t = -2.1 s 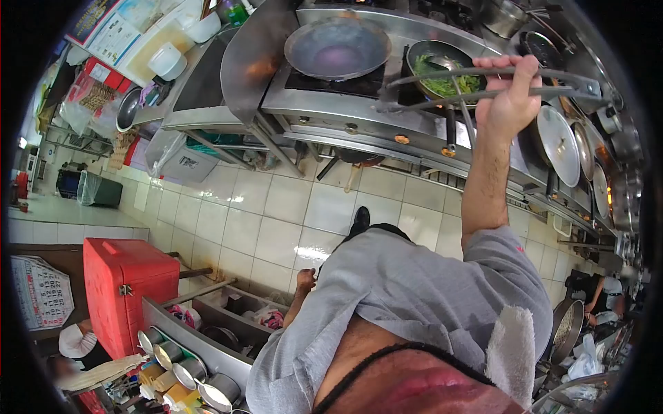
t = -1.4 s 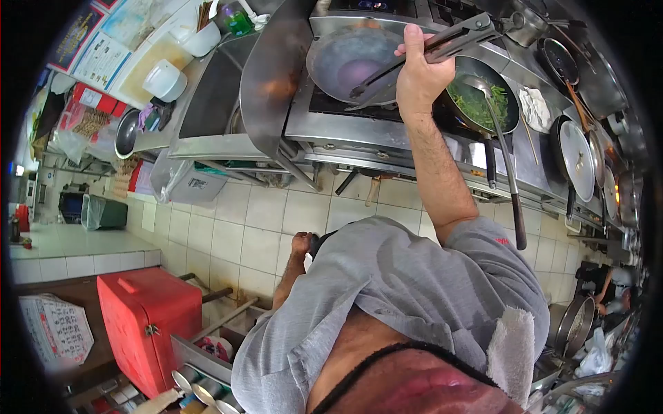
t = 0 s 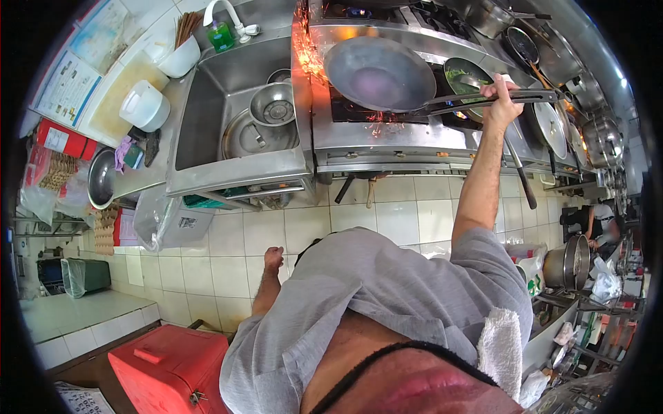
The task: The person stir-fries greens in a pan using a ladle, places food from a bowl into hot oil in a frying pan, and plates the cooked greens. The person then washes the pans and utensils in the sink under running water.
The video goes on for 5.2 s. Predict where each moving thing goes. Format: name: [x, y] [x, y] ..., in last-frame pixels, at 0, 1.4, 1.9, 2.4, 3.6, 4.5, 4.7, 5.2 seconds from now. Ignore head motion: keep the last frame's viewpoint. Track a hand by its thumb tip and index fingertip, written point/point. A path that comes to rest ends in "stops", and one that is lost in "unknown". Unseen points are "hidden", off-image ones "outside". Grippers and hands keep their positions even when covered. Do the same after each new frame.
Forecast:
long black metal tongs: [479, 99] [534, 309] [565, 301] [576, 294] [591, 296] [618, 289] [618, 289] hidden
left hand: [283, 247]/[281, 248] [367, 221]/[363, 223] [413, 229]/[408, 231] [474, 205]/[470, 207] [497, 228]/[493, 228] [612, 227]/[617, 222] unknown
right hand: [498, 76]/[501, 86] [559, 310]/[555, 309] [586, 305]/[586, 306] [599, 297]/[597, 299] [607, 304]/[604, 304] unknown

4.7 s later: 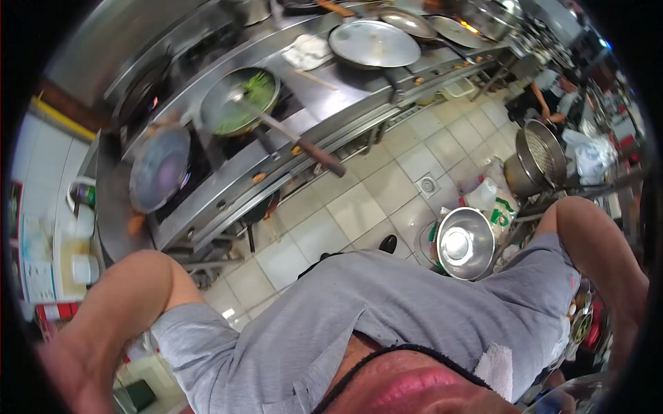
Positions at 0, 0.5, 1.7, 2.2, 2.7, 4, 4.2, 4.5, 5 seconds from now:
long-handled steel ladle: [285, 130] [285, 130] [285, 130] [268, 123] [285, 126] [267, 108] [263, 124] [270, 121] [277, 103]

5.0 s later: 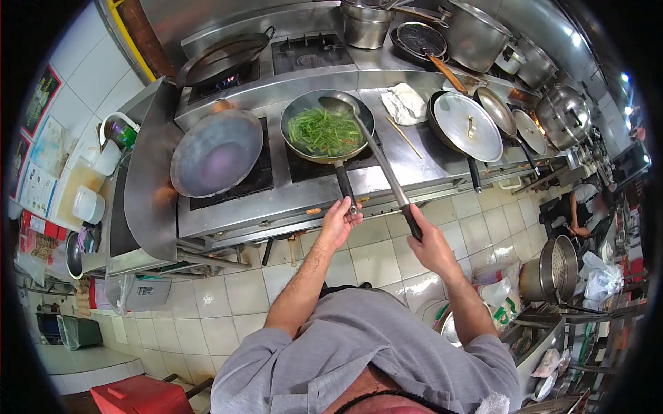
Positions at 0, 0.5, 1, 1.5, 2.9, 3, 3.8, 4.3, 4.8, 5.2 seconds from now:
long-handled steel ladle: [379, 158] [371, 182] [342, 172] [364, 166] [385, 162] [381, 158] [345, 167] [355, 162] [370, 152] [377, 170]
left hand: [346, 198]/[352, 202] [346, 198]/[352, 202] [348, 199]/[355, 202] [337, 216]/[345, 215] [293, 285]/[289, 287] [293, 285]/[289, 286] [294, 285]/[290, 285] [297, 277]/[293, 277] [297, 283]/[293, 284] [299, 273]/[295, 273]
right hand: [409, 241]/[412, 208] [389, 255]/[397, 219] [383, 248]/[383, 214] [398, 235]/[398, 204] [424, 237]/[426, 208] [404, 235]/[410, 206] [384, 248]/[386, 214] [387, 229]/[390, 197] [391, 220]/[394, 191] [442, 229]/[422, 203]

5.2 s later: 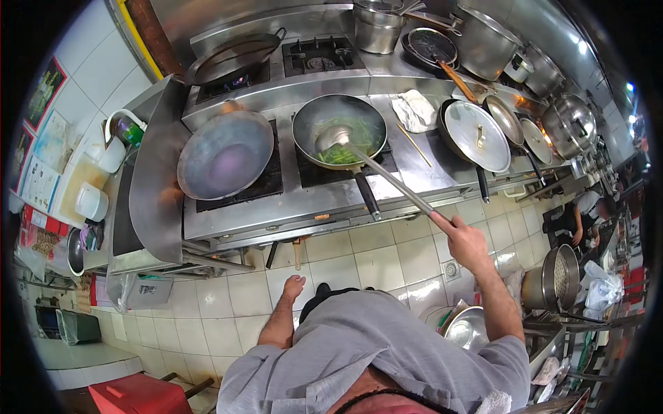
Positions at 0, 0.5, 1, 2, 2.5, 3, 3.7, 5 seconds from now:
long-handled steel ladle: [391, 180] [390, 169] [394, 180] [384, 170] [438, 154] [419, 118] [413, 130] [400, 165]
left hand: [305, 278]/[301, 278] [363, 220]/[369, 219] [368, 212]/[375, 207] [367, 216]/[373, 209] [374, 215]/[380, 214] [373, 217]/[381, 215] [372, 217]/[378, 211] [308, 287]/[302, 285]
right hand: [452, 240]/[435, 214] [427, 240]/[424, 210] [416, 257]/[421, 226] [405, 237]/[409, 208] [529, 194]/[507, 166] [487, 119]/[469, 119] [493, 161]/[472, 139] [423, 232]/[424, 203]

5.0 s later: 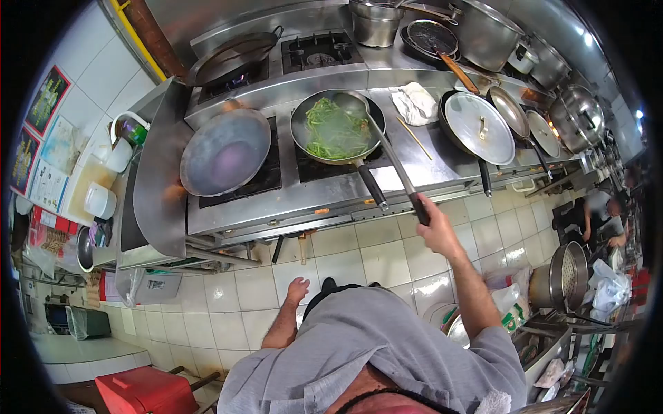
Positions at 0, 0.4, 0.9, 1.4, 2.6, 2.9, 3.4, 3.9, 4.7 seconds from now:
long-handled steel ladle: [393, 157] [368, 169] [362, 165] [361, 165] [359, 163] [360, 162] [364, 166] [369, 175] [391, 165]
left hand: [308, 281]/[303, 279] [298, 288]/[292, 286] [300, 277]/[295, 276] [300, 287]/[295, 286] [302, 284]/[295, 281] [301, 286]/[295, 284] [302, 284]/[298, 283] [325, 155]/[330, 144] [340, 123]/[342, 109]
right hand: [418, 227]/[419, 197] [406, 245]/[405, 212] [407, 240]/[399, 205] [407, 234]/[402, 200] [408, 232]/[401, 201] [408, 233]/[404, 201] [408, 238]/[408, 207] [413, 270]/[421, 234] [428, 274]/[436, 238]

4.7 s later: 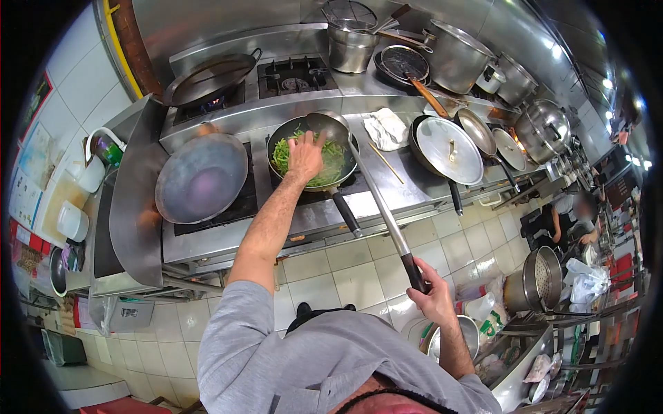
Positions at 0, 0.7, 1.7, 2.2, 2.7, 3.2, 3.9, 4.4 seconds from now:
long-handled steel ladle: [376, 195] [378, 193] [352, 197] [362, 191] [350, 187] [356, 185] [345, 199] [345, 199]
left hand: [318, 151]/[320, 137] [310, 164]/[310, 158] [282, 290]/[278, 286] [276, 303]/[271, 298] [262, 315]/[257, 313] [275, 361]/[272, 363] [238, 395]/[227, 396] [184, 394]/[180, 393]
right hand: [411, 292]/[416, 259] [409, 290]/[414, 258] [400, 265]/[392, 238] [403, 261]/[400, 232] [399, 252]/[388, 227] [400, 240]/[401, 213] [219, 364]/[206, 353] [106, 338]/[104, 319]

